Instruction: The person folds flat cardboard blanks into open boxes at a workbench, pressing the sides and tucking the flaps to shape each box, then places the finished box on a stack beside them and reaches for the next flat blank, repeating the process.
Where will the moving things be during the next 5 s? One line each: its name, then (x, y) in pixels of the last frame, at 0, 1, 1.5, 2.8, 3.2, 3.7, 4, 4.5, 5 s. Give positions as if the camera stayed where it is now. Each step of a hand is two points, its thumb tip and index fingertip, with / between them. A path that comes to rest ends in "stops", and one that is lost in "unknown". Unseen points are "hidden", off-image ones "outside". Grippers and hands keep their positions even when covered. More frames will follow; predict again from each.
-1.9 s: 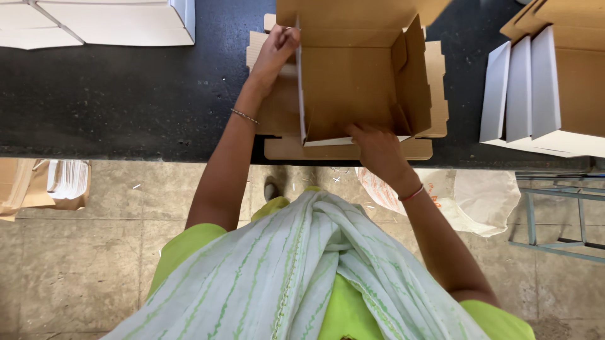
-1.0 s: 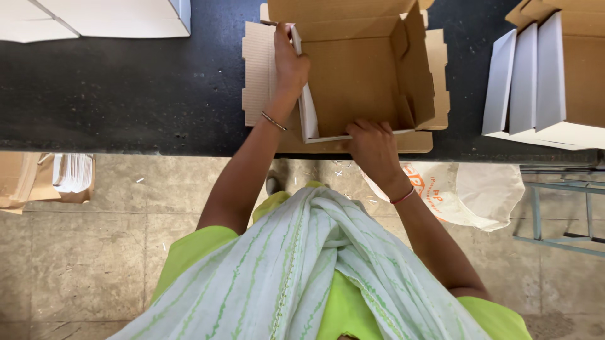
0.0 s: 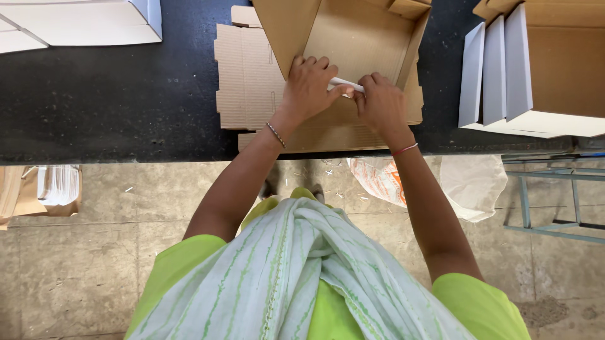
white and brown cardboard box: (357, 45) (316, 51) (328, 55) (327, 48) (321, 52) (320, 53) (329, 60) (345, 69) (514, 81)
left hand: (350, 87)/(330, 79) (303, 86)/(297, 65) (312, 93)/(304, 81) (333, 93)/(332, 86) (340, 100)/(327, 98) (345, 98)/(331, 99) (363, 118)/(357, 98) (321, 60)/(322, 46) (298, 65)/(295, 52)
right hand: (356, 92)/(362, 88) (399, 56)/(387, 42) (386, 104)/(381, 81) (378, 84)/(359, 73) (348, 108)/(355, 85) (346, 108)/(357, 86) (376, 91)/(378, 72) (348, 133)/(344, 128) (543, 154)/(544, 150)

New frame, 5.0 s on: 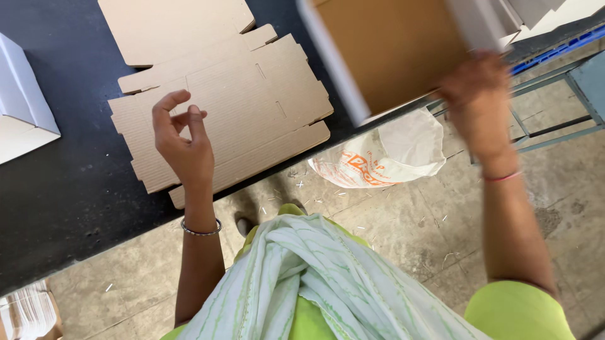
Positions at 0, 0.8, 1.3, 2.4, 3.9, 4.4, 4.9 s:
white and brown cardboard box: (392, 45) (432, 2) stops
left hand: (194, 106)/(184, 96) (155, 176)/(124, 168) (175, 170)/(139, 168) (168, 178)/(142, 170) (261, 162)/(234, 141) (233, 122)/(208, 98) (179, 79)/(146, 83)
right hand: (441, 96)/(439, 92) (346, 98)/(350, 79) (332, 96)/(340, 76) (313, 167)/(311, 164) (255, 164)/(259, 132) (243, 112)/(242, 83) (248, 57)/(272, 33)

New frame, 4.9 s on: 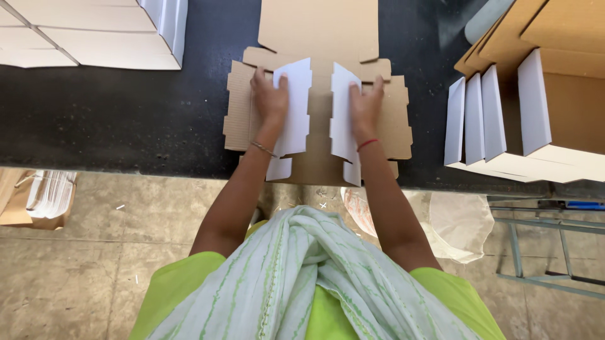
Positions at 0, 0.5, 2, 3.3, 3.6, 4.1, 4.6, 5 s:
white and brown cardboard box: (320, 99) (319, 107) (317, 118) (319, 109) (319, 104) (320, 107) (323, 108) (322, 115)
left hand: (287, 69)/(260, 60) (282, 84)/(275, 57) (217, 151)/(227, 149) (240, 49)/(260, 47) (261, 25)/(283, 42) (270, 53)/(267, 49) (292, 89)/(274, 61) (284, 90)/(259, 51)
right hand: (351, 77)/(379, 67) (354, 88)/(368, 66) (419, 164)/(398, 165) (328, 161)/(320, 158) (327, 162)/(320, 157) (327, 164)/(320, 156) (310, 168)/(296, 152) (306, 175)/(314, 165)

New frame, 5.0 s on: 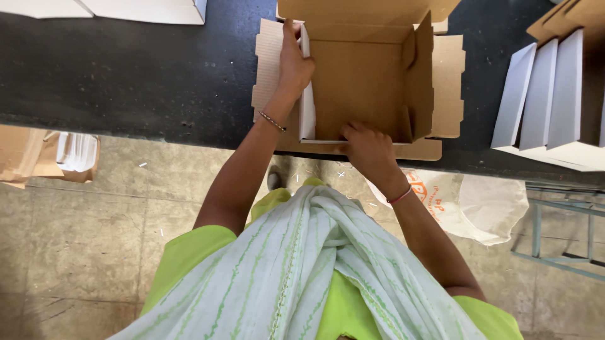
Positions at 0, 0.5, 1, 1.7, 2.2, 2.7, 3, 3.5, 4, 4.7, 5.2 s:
white and brown cardboard box: (361, 83) (393, 52) (395, 53) (371, 63) (368, 70) (367, 69) (366, 63) (365, 62) (362, 66) (395, 79) (582, 100)
left hand: (318, 51)/(293, 2) (340, 91)/(314, 67) (372, 91)/(360, 81) (304, 25)/outside (319, 79)/(326, 72) (367, 131)/(353, 127) (357, 113)/(351, 100) (365, 114)/(362, 104) (370, 119)/(355, 115) (378, 114)/(392, 90) (308, 94)/(312, 84)
right hand: (337, 149)/(347, 138) (378, 110)/(376, 95) (380, 99)/(387, 94) (422, 98)/(410, 75) (420, 125)/(423, 105) (422, 115)/(408, 113) (415, 105)/(404, 92) (408, 114)/(392, 95) (371, 127)/(389, 109) (380, 148)/(380, 127) (524, 190)/(505, 178)

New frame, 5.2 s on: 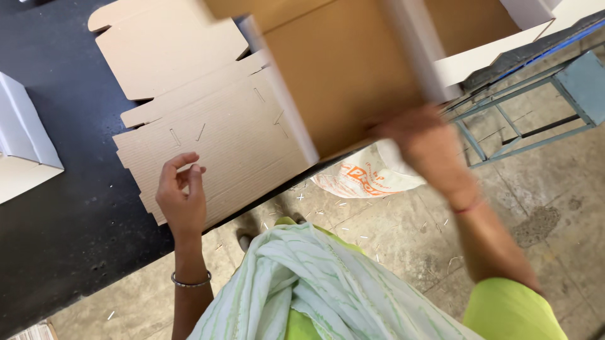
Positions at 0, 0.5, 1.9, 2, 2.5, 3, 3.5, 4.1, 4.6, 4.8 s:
white and brown cardboard box: (340, 74) (469, 27) hidden hidden (334, 32) stops
white and brown cardboard box: (217, 127) (217, 127) (232, 131) (231, 129) (210, 136) (210, 136) (205, 128) (215, 132) stops
left hand: (195, 168)/(193, 158) (173, 178)/(166, 168) (177, 197)/(159, 193) (178, 197)/(161, 193) (150, 197)/(122, 190) (138, 195)/(115, 192) (133, 203)/(114, 192) (233, 178)/(202, 159) (234, 169)/(207, 150) (212, 141)/(184, 121)
right hand: (394, 135)/(376, 135) (504, 49)/(494, 40) (265, 176)/(261, 165) (293, 187)/(299, 183) (308, 125)/(313, 111) (304, 123)/(314, 106) (318, 114)/(314, 100) (251, 163)/(255, 129) (245, 150)/(242, 133) (226, 132)/(227, 102)

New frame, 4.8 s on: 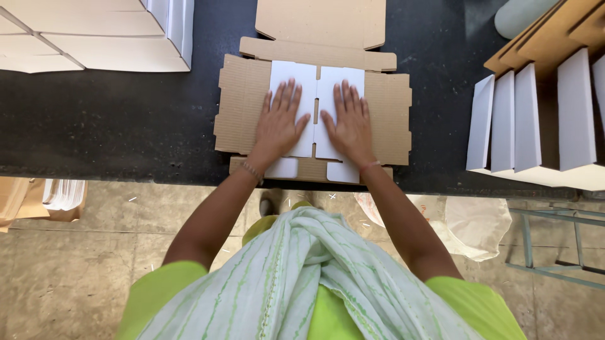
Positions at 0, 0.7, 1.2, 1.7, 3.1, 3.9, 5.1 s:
white and brown cardboard box: (317, 104) (319, 108) (317, 115) (318, 113) (315, 121) (325, 101) (332, 108)
left hand: (309, 112)/(295, 81) (280, 74)/(265, 47) (301, 94)/(292, 72) (294, 50)/(286, 66) (286, 180)/(284, 160) (262, 15)/(279, 23) (291, 80)/(264, 57)
right hand: (325, 111)/(340, 85) (360, 79)/(377, 62) (332, 95)/(348, 76) (350, 44)/(345, 69) (313, 208)/(310, 186) (335, 158)/(327, 154) (317, 168)/(308, 160)

